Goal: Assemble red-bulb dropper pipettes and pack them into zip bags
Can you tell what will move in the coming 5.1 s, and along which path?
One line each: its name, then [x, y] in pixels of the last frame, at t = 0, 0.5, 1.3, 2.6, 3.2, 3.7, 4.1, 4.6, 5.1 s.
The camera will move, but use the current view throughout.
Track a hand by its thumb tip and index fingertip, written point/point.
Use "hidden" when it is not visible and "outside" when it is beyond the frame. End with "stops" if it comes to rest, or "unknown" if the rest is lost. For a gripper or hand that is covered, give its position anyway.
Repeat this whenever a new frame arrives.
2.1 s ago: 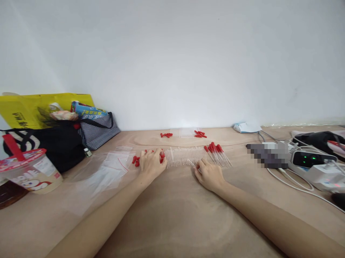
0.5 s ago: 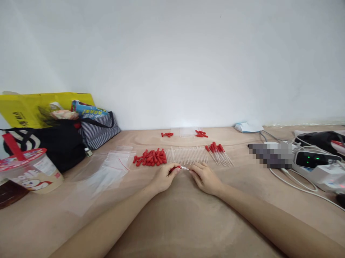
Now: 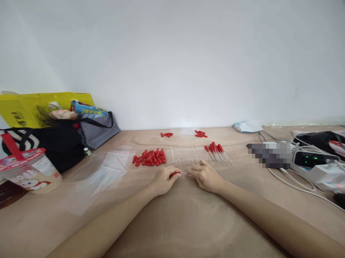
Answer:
red rubber bulb: [176, 173] [176, 174] [179, 174] [208, 147] hidden hidden hidden hidden hidden
red rubber bulb: hidden hidden hidden hidden hidden hidden [169, 160] [172, 177] [176, 172]
clear glass pipette tube: hidden hidden hidden hidden hidden hidden [194, 158] [189, 168] [186, 171]
left hand: [180, 174]/[182, 178] [181, 174]/[182, 179] [179, 175]/[182, 179] [177, 176]/[179, 175] [163, 154]/[156, 154] [160, 149]/[153, 153] [171, 161]/[170, 158] [173, 180]/[176, 175] [178, 172]/[180, 174]
right hand: [191, 174]/[188, 177] [188, 175]/[186, 178] [190, 173]/[188, 176] [209, 152]/[210, 154] [207, 153]/[207, 152] [206, 152]/[206, 152] [199, 161]/[197, 162] [196, 172]/[190, 171] [192, 174]/[188, 174]

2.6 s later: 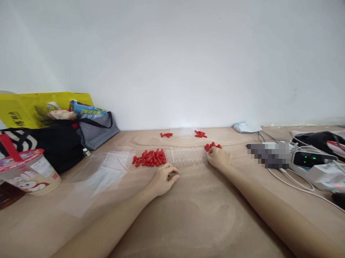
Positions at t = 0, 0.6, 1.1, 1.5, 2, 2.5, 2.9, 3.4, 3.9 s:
red rubber bulb: hidden hidden hidden [169, 160] [172, 178] [176, 172] [176, 170] [176, 176] [178, 178]
clear glass pipette tube: hidden hidden hidden [194, 158] [189, 169] [187, 171] [185, 171] [185, 176] [186, 178]
left hand: [177, 176]/[179, 176] [164, 155]/[156, 154] [160, 149]/[153, 153] [171, 162]/[171, 158] [173, 180]/[176, 176] [178, 172]/[180, 175] [179, 170]/[180, 173] [179, 176]/[180, 180] [181, 179]/[181, 182]
right hand: [209, 153]/[210, 154] [207, 154]/[207, 152] [206, 152]/[206, 152] [199, 161]/[197, 163] [196, 173]/[190, 171] [193, 174]/[188, 174] [191, 176]/[186, 176] [191, 177]/[188, 179] [188, 179]/[187, 183]

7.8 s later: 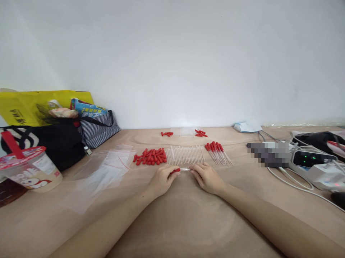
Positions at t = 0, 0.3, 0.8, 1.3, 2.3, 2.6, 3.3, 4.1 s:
red rubber bulb: [176, 171] [174, 172] [175, 177] [176, 179] [204, 148] stops
clear glass pipette tube: [187, 169] [185, 171] [186, 176] [185, 177] hidden hidden hidden [210, 157]
clear glass pipette tube: hidden hidden hidden hidden hidden hidden [196, 155] [189, 164]
left hand: [179, 172]/[181, 172] [179, 173]/[180, 176] [180, 177]/[180, 181] [181, 179]/[180, 184] [177, 176]/[179, 177] [177, 176]/[179, 176] [165, 157]/[166, 157] unknown
right hand: [193, 173]/[189, 172] [192, 176]/[187, 176] [193, 176]/[190, 177] [188, 178]/[184, 180] [207, 155]/[205, 156] [206, 153]/[206, 154] [202, 160]/[202, 160] [197, 168]/[193, 166]

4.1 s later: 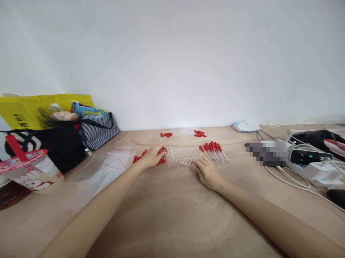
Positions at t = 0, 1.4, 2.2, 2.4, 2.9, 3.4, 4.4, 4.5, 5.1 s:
red rubber bulb: hidden [176, 167] [176, 175] [177, 176] [178, 177] [198, 146] [204, 147] [204, 147] hidden
clear glass pipette tube: [188, 164] [187, 167] [186, 174] [186, 174] [185, 176] [205, 152] hidden hidden hidden
right hand: [196, 168]/[192, 166] [192, 171]/[191, 173] [191, 174]/[191, 177] [190, 175]/[192, 178] [186, 175]/[188, 180] [205, 155]/[203, 154] [202, 153]/[204, 155] [201, 153]/[204, 155] [198, 162]/[200, 164]

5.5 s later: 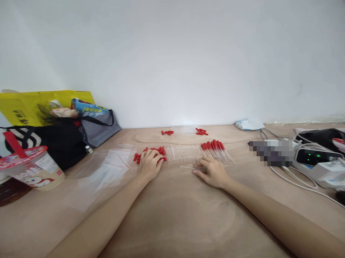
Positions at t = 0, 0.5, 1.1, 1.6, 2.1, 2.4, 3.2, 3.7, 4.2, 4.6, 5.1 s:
red rubber bulb: hidden [160, 152] [180, 166] [178, 173] [178, 167] [178, 169] [177, 172] [176, 175] [177, 175] [185, 153] [202, 146]
clear glass pipette tube: [189, 168] [190, 166] [191, 160] [190, 164] [188, 167] [187, 170] [187, 172] [187, 175] [187, 175] [195, 157] [207, 153]
left hand: [163, 159]/[163, 159] [161, 155]/[164, 156] [173, 168]/[178, 168] [181, 175]/[183, 170] [179, 169]/[182, 167] [181, 170]/[182, 172] [182, 173]/[183, 177] [184, 175]/[182, 180] [185, 175]/[183, 180] [176, 171]/[176, 159] [161, 162]/[161, 155]
right hand: [196, 171]/[198, 170] [195, 166]/[197, 168] [198, 165]/[196, 165] [197, 167]/[194, 167] [195, 169]/[192, 170] [193, 172]/[191, 173] [192, 173]/[190, 175] [190, 175]/[192, 180] [187, 173]/[190, 182] [201, 162]/[197, 162] [213, 149]/[212, 150]

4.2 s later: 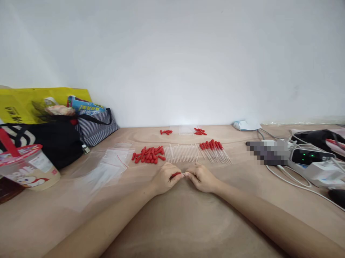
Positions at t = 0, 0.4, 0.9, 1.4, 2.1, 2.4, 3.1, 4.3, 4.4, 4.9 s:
red rubber bulb: [176, 175] [184, 152] [201, 145] stops
clear glass pipette tube: [185, 174] [194, 157] [206, 153] hidden hidden hidden hidden [207, 154] stops
red rubber bulb: hidden hidden [162, 157] [162, 158] [172, 163] [175, 166] [174, 169] [176, 164] [176, 163] [177, 166]
clear glass pipette tube: hidden hidden hidden hidden hidden hidden [201, 149] [188, 163] [188, 162] [186, 166]
left hand: [183, 174]/[182, 179] [175, 170]/[175, 158] [160, 161]/[159, 155] [161, 159]/[164, 155] [172, 164]/[175, 164] [177, 169]/[180, 167] [175, 171]/[179, 167] [178, 165]/[180, 165] [178, 165]/[180, 164] [180, 168]/[182, 169]
right hand: [186, 173]/[188, 181] [200, 162]/[196, 162] [211, 149]/[211, 149] [202, 151]/[203, 153] [204, 154]/[206, 155] [204, 154]/[207, 156] [205, 152]/[207, 155] [193, 163]/[193, 165] [193, 164]/[193, 165] [191, 167]/[192, 170]

